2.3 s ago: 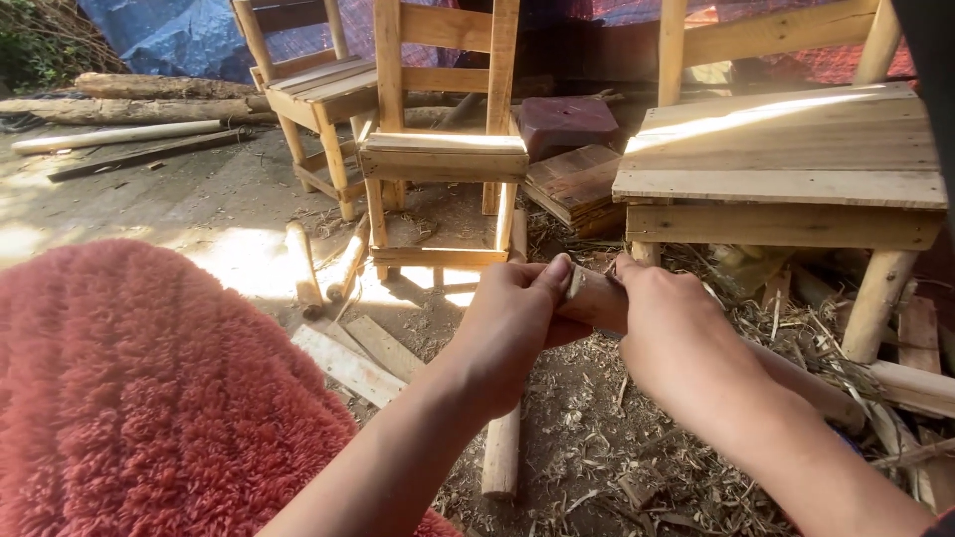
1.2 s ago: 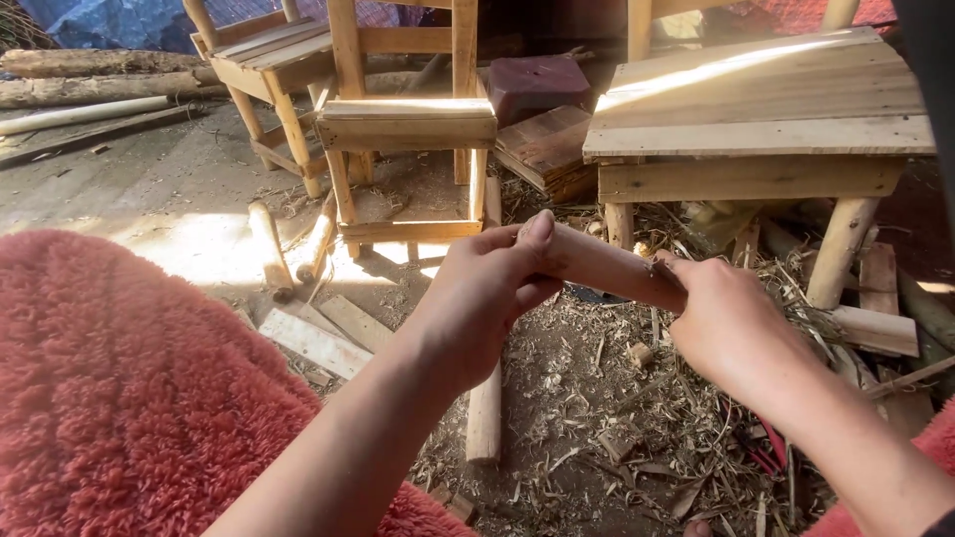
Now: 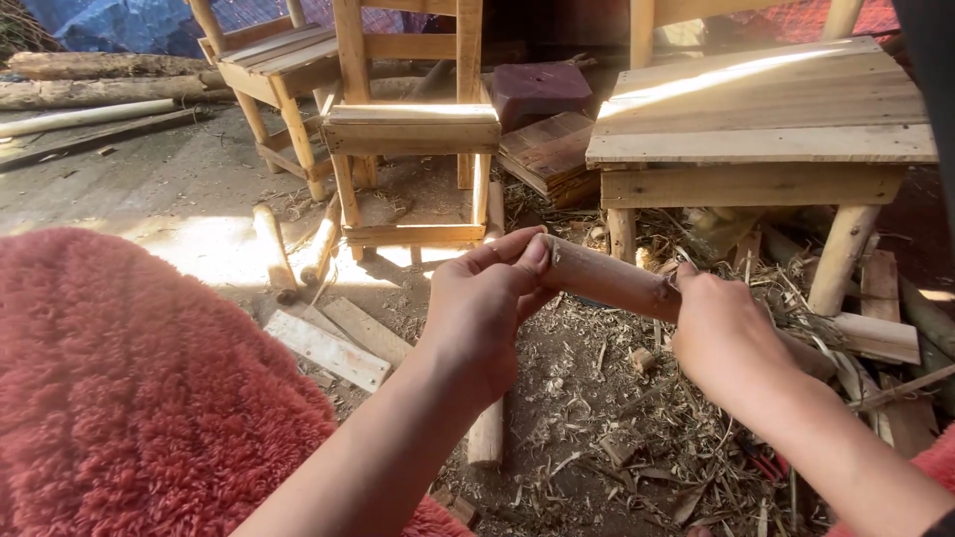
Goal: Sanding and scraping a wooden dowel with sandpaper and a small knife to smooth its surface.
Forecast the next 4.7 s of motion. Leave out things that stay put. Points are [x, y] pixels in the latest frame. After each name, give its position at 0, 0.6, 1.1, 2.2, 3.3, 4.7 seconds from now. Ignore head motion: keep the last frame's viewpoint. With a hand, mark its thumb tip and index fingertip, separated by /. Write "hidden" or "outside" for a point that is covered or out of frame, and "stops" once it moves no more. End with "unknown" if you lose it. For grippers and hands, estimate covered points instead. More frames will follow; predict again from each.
long pale wooden dowel: [682, 306] [686, 308] [687, 308] [690, 314] [679, 321] [679, 327]
dark red sandpaper piece: [675, 282] [671, 285] [669, 290] hidden [683, 305] [705, 313]
left hand: [538, 247]/[549, 238] [536, 253]/[545, 240] [543, 251]/[553, 238] [535, 253]/[541, 240] [534, 228]/[547, 263] [546, 259]/[551, 257]
right hand: [701, 328]/[686, 263] [699, 325]/[683, 290] [701, 326]/[676, 268] [662, 327]/[626, 252] [702, 339]/[684, 287] [733, 370]/[718, 297]

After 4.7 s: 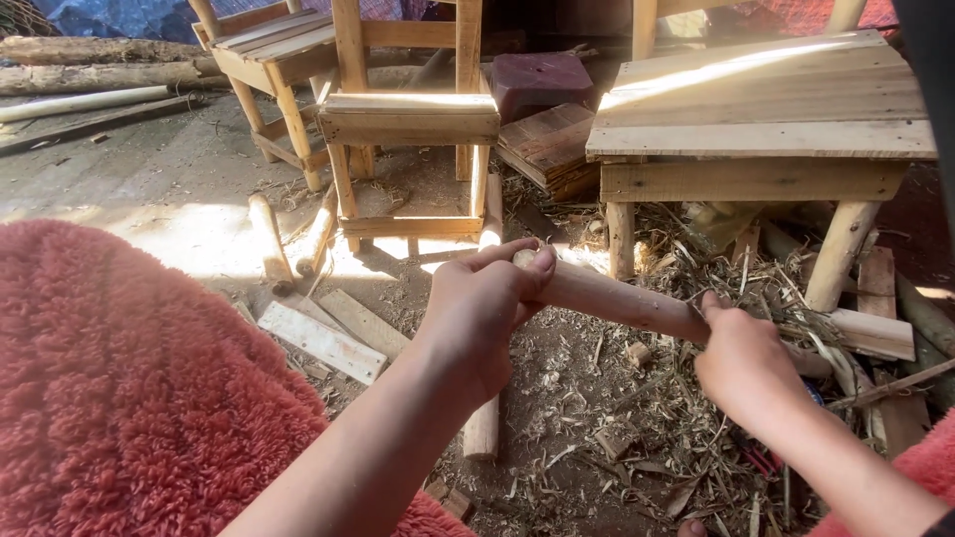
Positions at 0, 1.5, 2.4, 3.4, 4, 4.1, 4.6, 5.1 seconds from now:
long pale wooden dowel: [675, 318] [648, 310] [656, 305] [658, 307] [660, 308] [661, 307] [662, 305] [670, 313]
dark red sandpaper piece: [700, 306] [669, 299] [645, 290] hidden [665, 300] [662, 300] [668, 293] [686, 286]
left hand: [543, 251]/[548, 249] [516, 250]/[526, 279] [540, 234]/[546, 282] [543, 241]/[542, 281] [543, 239]/[546, 276] [544, 240]/[547, 279] [558, 251]/[553, 263] [569, 277]/[573, 243]
right hand: [727, 362]/[712, 289] [698, 312]/[686, 286] [668, 326]/[649, 275] [645, 278]/[644, 279] [654, 292]/[635, 276] [651, 291]/[633, 275] [650, 276]/[647, 278] [659, 279]/[641, 267]

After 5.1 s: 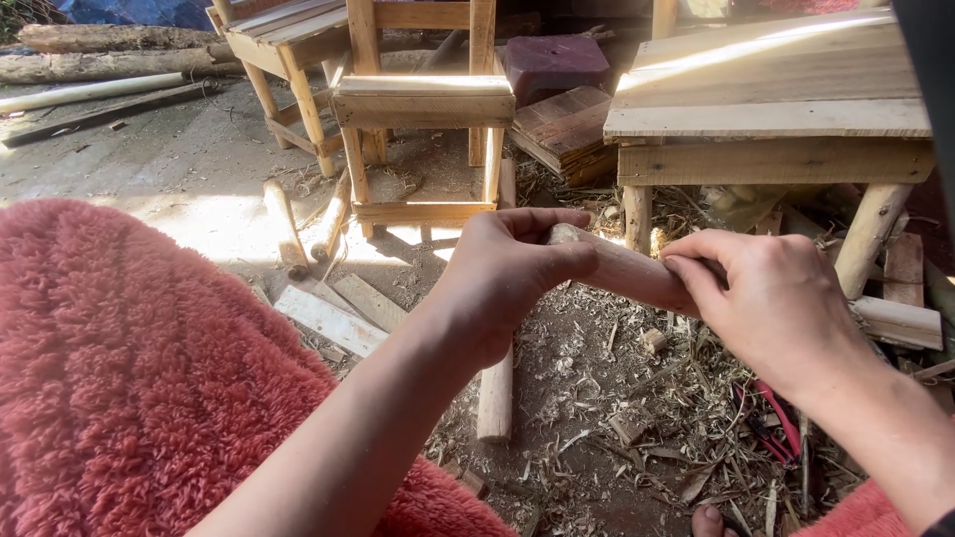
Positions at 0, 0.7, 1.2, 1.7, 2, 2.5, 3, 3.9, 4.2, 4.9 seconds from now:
dark red sandpaper piece: [712, 272] [707, 264] [709, 256] [725, 244] [703, 258] [682, 260] [684, 248] [657, 251] [642, 253] [627, 254]
left hand: [590, 259]/[595, 225] [598, 265]/[600, 216] [620, 282]/[627, 207] [611, 284]/[617, 209] [610, 282]/[613, 204] [607, 278]/[603, 215] [590, 253]/[598, 208] [551, 223]/[566, 238] [552, 227]/[562, 247] [544, 216]/[569, 246]
right hand: [683, 264]/[664, 252] [684, 256]/[676, 257] [693, 250]/[664, 250] [693, 244]/[690, 238] [683, 262]/[654, 257] [671, 263]/[684, 267] [608, 257]/[637, 245] [654, 252]/[631, 227] [626, 252]/[607, 256] [613, 243]/[606, 241]

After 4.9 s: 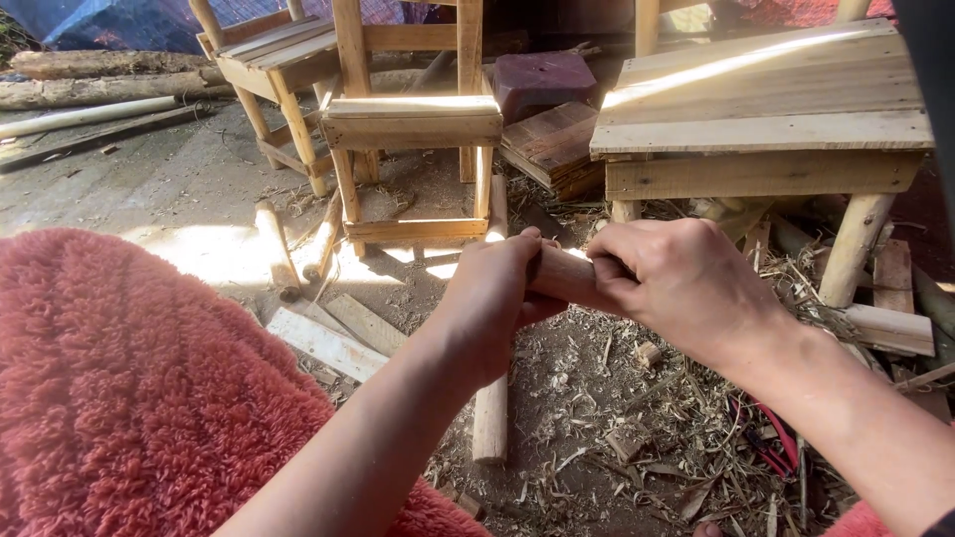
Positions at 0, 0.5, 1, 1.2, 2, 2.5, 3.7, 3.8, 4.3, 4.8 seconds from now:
long pale wooden dowel: [675, 313] [673, 314] [686, 313] [684, 314] [700, 320] [686, 316] [695, 316] [702, 315] stops
dark red sandpaper piece: [612, 268] [685, 253] [764, 237] [695, 301] [701, 307] hidden [684, 296] [701, 302] [705, 294] [645, 274]
left hand: [531, 233]/[557, 262] [526, 241]/[539, 253] [535, 238]/[538, 264] [540, 228]/[569, 290] [509, 224]/[558, 293] [497, 231]/[589, 301] [550, 237]/[551, 276] [555, 235]/[578, 276] [533, 210]/[571, 267] [538, 205]/[592, 291]
right hand: [599, 258]/[592, 256] [696, 223]/[688, 184] [762, 248]/[760, 217] [702, 317]/[675, 284] [708, 358]/[690, 282] [678, 326]/[649, 266] [713, 338]/[679, 274] [720, 346]/[687, 274] [733, 347]/[708, 273] [703, 332]/[667, 253]

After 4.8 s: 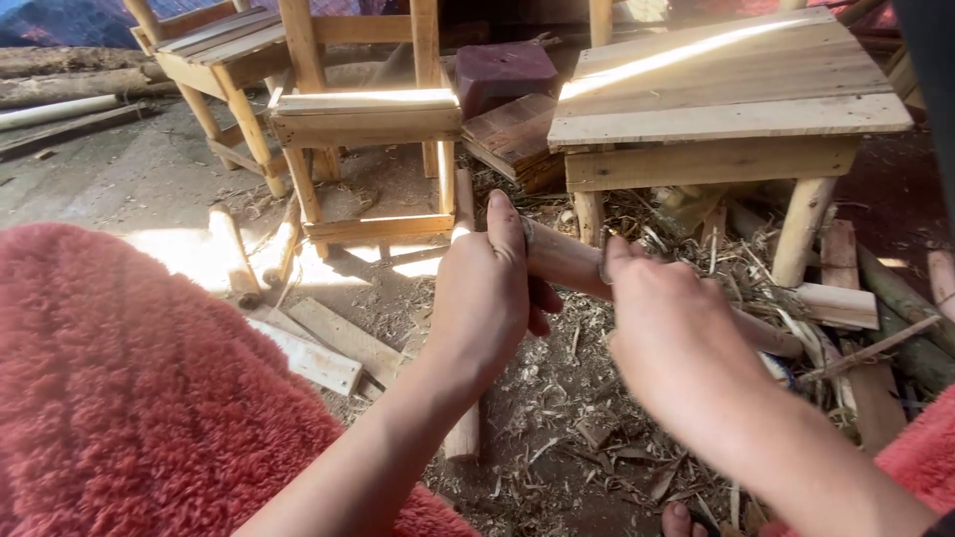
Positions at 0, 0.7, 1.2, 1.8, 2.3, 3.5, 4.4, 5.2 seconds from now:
long pale wooden dowel: [657, 291] [650, 295] [655, 295] [669, 296] [668, 300] [673, 286] [639, 264] [641, 271]
dark red sandpaper piece: [607, 260] hidden hidden [547, 243] [560, 241] [580, 209] [527, 187] [567, 216]
left hand: [501, 195]/[556, 277] [507, 204]/[564, 282] [508, 200]/[594, 278] [522, 208]/[525, 192] [522, 212]/[476, 155] [516, 189]/[564, 279] [498, 192]/[532, 258] [474, 194]/[525, 263]
right hand: [661, 311]/[627, 239] [669, 302]/[667, 311] [642, 297]/[600, 236] [621, 304]/[535, 226] [646, 296]/[573, 220] [630, 269]/[590, 206] [601, 238]/[529, 185] [579, 297]/[533, 204]

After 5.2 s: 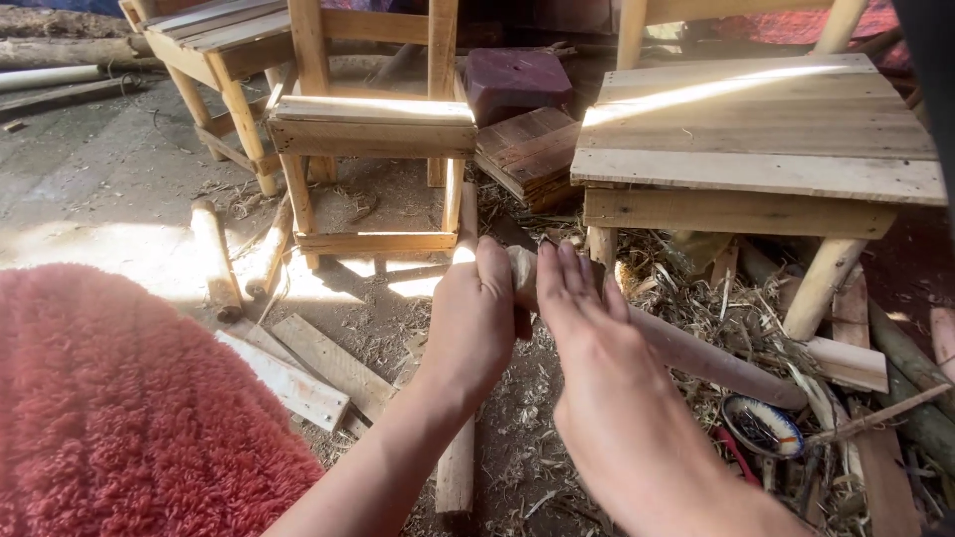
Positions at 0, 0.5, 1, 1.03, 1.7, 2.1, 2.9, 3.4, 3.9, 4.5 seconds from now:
long pale wooden dowel: [657, 334] [655, 343] [661, 337] [659, 338] [669, 353] [663, 353] [658, 352] [665, 348] [661, 345] [653, 329]
dark red sandpaper piece: [585, 273] hidden hidden hidden [562, 273] [583, 297] [621, 342] [583, 297] hidden hidden
left hand: [484, 235]/[532, 311] [500, 236]/[533, 308] [484, 236]/[505, 305] [488, 236]/[513, 305] [506, 241]/[534, 321] [490, 238]/[540, 317] [522, 228]/[557, 323] [528, 284]/[526, 267] [532, 288]/[526, 249] [506, 274]/[504, 242]
right hand: [592, 360]/[549, 257] [585, 317]/[528, 218] [591, 328]/[527, 225] [585, 320]/[529, 220] [612, 383]/[548, 282] [596, 328]/[527, 233] [659, 432]/[646, 336] [621, 364]/[591, 278] [598, 317]/[552, 231] [597, 316]/[530, 224]

